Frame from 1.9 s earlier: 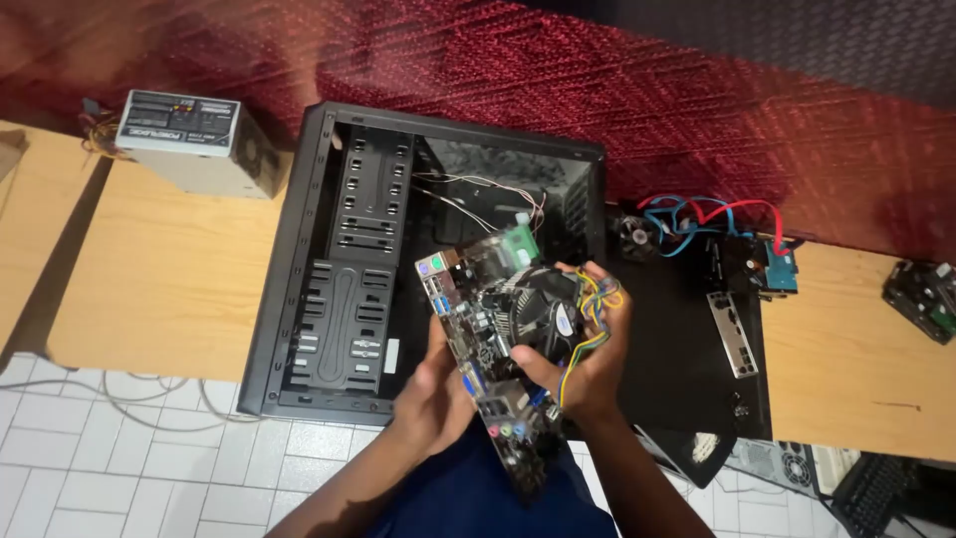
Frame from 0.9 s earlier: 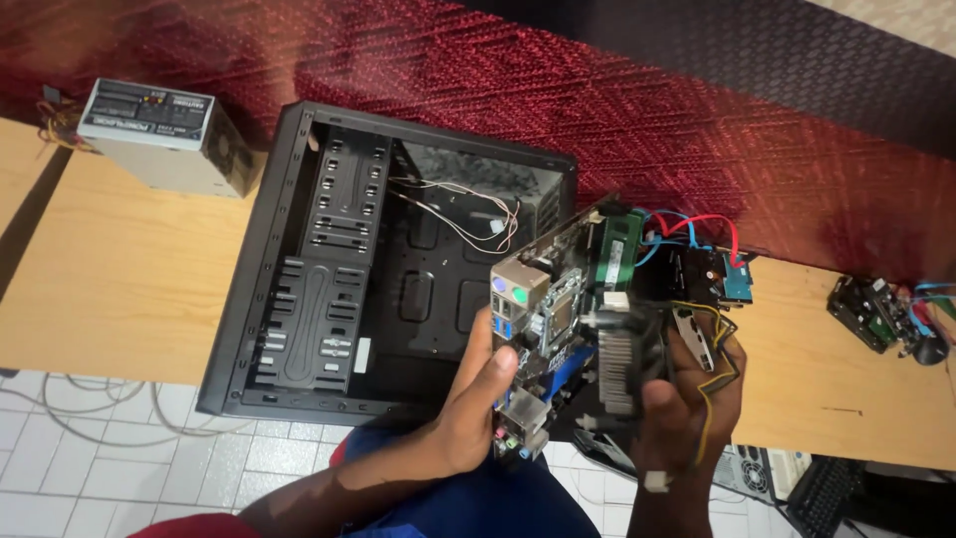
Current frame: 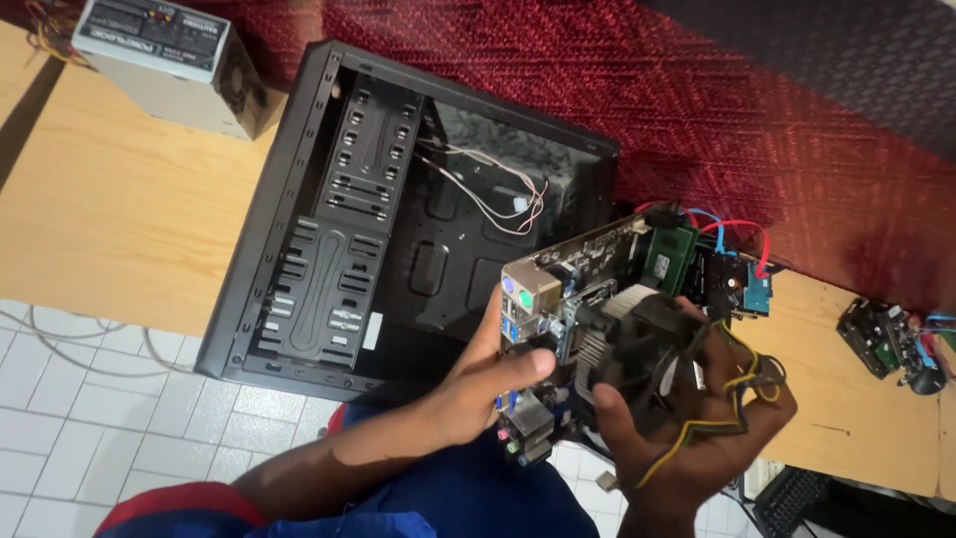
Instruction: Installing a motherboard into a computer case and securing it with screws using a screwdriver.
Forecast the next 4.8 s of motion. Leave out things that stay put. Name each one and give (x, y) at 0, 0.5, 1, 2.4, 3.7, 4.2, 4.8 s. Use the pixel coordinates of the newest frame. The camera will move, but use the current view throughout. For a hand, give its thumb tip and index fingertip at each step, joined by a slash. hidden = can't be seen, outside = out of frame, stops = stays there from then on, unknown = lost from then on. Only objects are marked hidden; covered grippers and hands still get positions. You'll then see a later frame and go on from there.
brown MSI motherboard: (575, 329) (580, 314) (582, 309) (573, 329) (515, 256) (572, 377) (512, 304)
black CPU cooler fan with heatsink and cable: (639, 359) (618, 345) (615, 346) (569, 255) (581, 293) (594, 395) (604, 419)
left hand: (546, 357)/(547, 271) (565, 352)/(566, 285) (555, 361)/(563, 304) (519, 237)/(540, 246) (545, 329)/(532, 281) (467, 521)/(569, 333) (433, 445)/(447, 405)
right hand: (598, 392)/(738, 365) (577, 382)/(679, 339) (586, 384)/(665, 329) (626, 276)/(618, 216) (569, 349)/(604, 290) (547, 428)/(632, 381) (527, 435)/(640, 410)

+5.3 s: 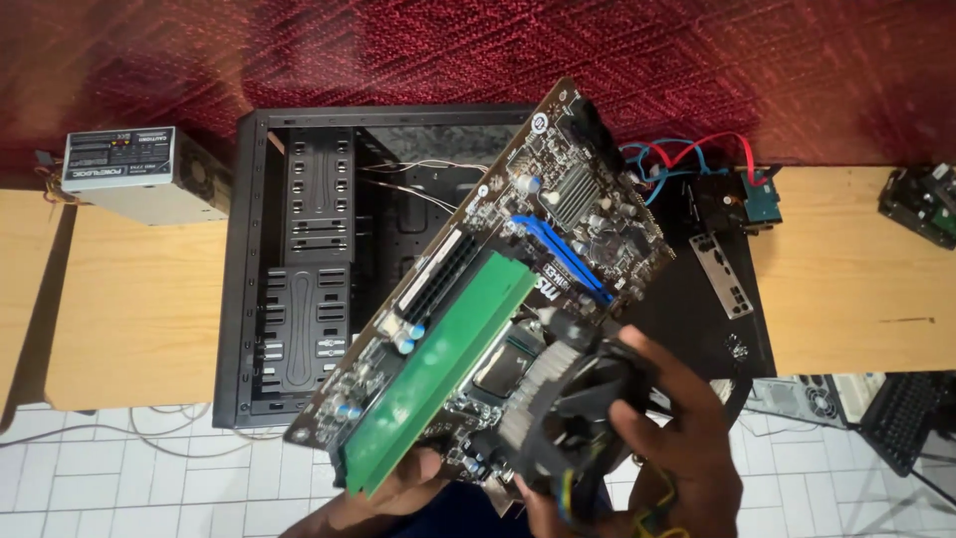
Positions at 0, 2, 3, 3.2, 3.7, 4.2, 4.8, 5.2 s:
brown MSI motherboard: (485, 306) (535, 382) (635, 409) (634, 401) (545, 353) (496, 335) (465, 332) (459, 330)
black CPU cooler fan with heatsink and cable: (575, 418) hidden hidden (655, 478) hidden hidden (487, 418) (472, 420)
left hand: (445, 521)/(444, 470) (313, 509)/(346, 435) (380, 467)/(473, 407) (363, 472)/(372, 427) (344, 490)/(353, 429) (389, 468)/(405, 396) (435, 418)/(418, 287) (433, 424)/(427, 305)

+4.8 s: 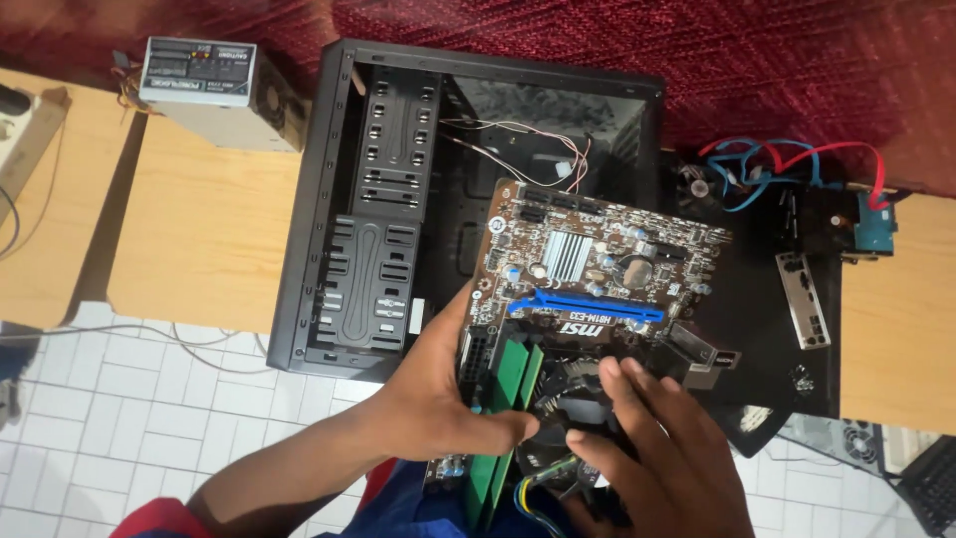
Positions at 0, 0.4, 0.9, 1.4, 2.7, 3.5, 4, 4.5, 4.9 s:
brown MSI motherboard: (583, 329) (586, 328) (568, 323) (568, 314) (613, 327) (590, 316) (592, 311) (602, 331) (590, 323)
black CPU cooler fan with heatsink and cable: (580, 421) (583, 429) (556, 430) (578, 420) (618, 447) (594, 439) (597, 434) (606, 432) (598, 416)
left hand: (536, 417)/(533, 267) (541, 427)/(548, 292) (516, 424)/(532, 288) (521, 428)/(528, 279) (556, 442)/(557, 316) (553, 432)/(535, 348) (564, 428)/(542, 338) (560, 434)/(540, 351) (550, 424)/(536, 343)
right hand: (557, 493)/(571, 441) (569, 428)/(584, 370) (558, 423)/(539, 395) (551, 407)/(567, 387) (629, 496)/(606, 419) (621, 385)/(610, 406) (597, 382)/(604, 389) (568, 407)/(580, 390) (551, 402)/(555, 381)

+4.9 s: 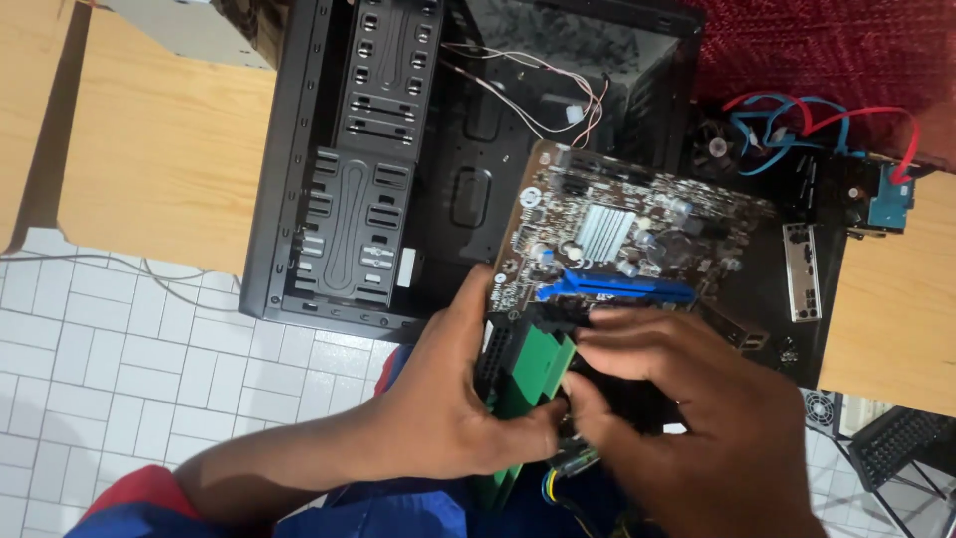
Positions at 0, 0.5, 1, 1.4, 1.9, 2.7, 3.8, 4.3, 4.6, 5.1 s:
brown MSI motherboard: (620, 299) (613, 285) (562, 277) (557, 280) (546, 263) (556, 270) (585, 298) (578, 294) stops
black CPU cooler fan with heatsink and cable: (620, 403) (620, 403) (569, 345) (569, 312) (555, 319) (579, 336) (593, 379) stops
left hand: (565, 409)/(554, 317) (575, 386)/(557, 293) (503, 333)/(491, 233) (529, 291)/(486, 215) (509, 286)/(463, 199) (525, 310)/(484, 219) (555, 346)/(531, 236) (552, 364)/(523, 246) stops
right hand: (565, 383)/(572, 360) (567, 375)/(577, 346) (711, 352)/(750, 271) (641, 333)/(649, 285) (665, 360)/(679, 348) (761, 315)/(760, 316) (725, 335)/(728, 325) (686, 308)/(693, 284) (672, 280)/(675, 292) (663, 273)/(670, 290)

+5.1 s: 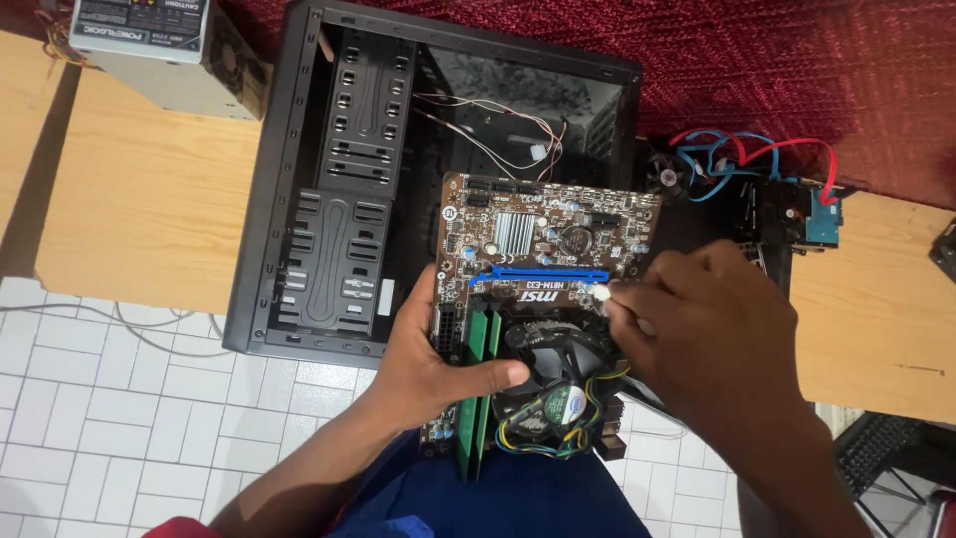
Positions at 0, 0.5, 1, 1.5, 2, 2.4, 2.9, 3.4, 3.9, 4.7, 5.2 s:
brown MSI motherboard: (541, 306) (533, 293) (521, 286) (542, 303) (543, 302) (542, 295) (535, 292) (529, 297) (510, 292) (541, 305) (551, 310)
black CPU cooler fan with heatsink and cable: (556, 386) (545, 372) (526, 370) (543, 385) (543, 379) (543, 368) (539, 368) (537, 374) (515, 344) (549, 381) (558, 384)
left hand: (521, 370)/(492, 267) (507, 364)/(499, 279) (477, 363)/(475, 283) (493, 379)/(493, 295) (498, 373)/(497, 275) (497, 364)/(496, 265) (495, 367)/(494, 271) (494, 372)/(494, 287) (458, 321)/(464, 269) (495, 353)/(500, 288) (504, 361)/(511, 291)
right hand: (613, 289)/(621, 304) (635, 300)/(636, 323) (635, 259)/(667, 191) (624, 317)/(639, 183) (616, 304)/(632, 201) (613, 296)/(627, 203) (603, 306)/(624, 294) (596, 297)/(599, 303) (629, 279)/(607, 247) (633, 305)/(633, 279) (622, 300)/(635, 302)

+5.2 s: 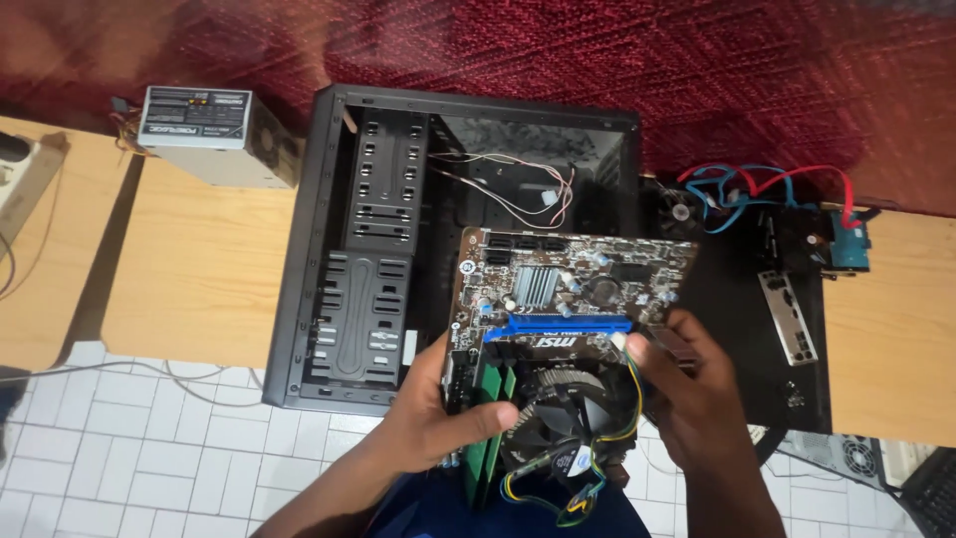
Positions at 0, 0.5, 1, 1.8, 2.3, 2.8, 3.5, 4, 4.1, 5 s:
brown MSI motherboard: (560, 356) (556, 343) (541, 351) (517, 319) (513, 279) (546, 301) (532, 301) (524, 299) (516, 300) (526, 331)
black CPU cooler fan with heatsink and cable: (568, 430) (564, 417) (539, 379) (492, 292) (525, 319) (579, 345) (555, 327) (553, 341) (542, 348) (561, 380)
left hand: (514, 410)/(518, 342) (507, 380)/(508, 300) (482, 328)/(476, 294) (446, 294)/(482, 296) (452, 307)/(420, 238) (515, 366)/(471, 265) (506, 331)/(453, 282) (499, 339)/(451, 286) (494, 338)/(449, 271) (516, 355)/(476, 274)
right hand: (632, 342)/(645, 342) (636, 328)/(639, 320) (612, 359)/(608, 316) (590, 422)/(564, 363) (598, 394)/(580, 402) (645, 352)/(638, 387) (599, 378)/(631, 304) (600, 383)/(611, 325) (631, 383)/(649, 321) (619, 341)/(620, 304)

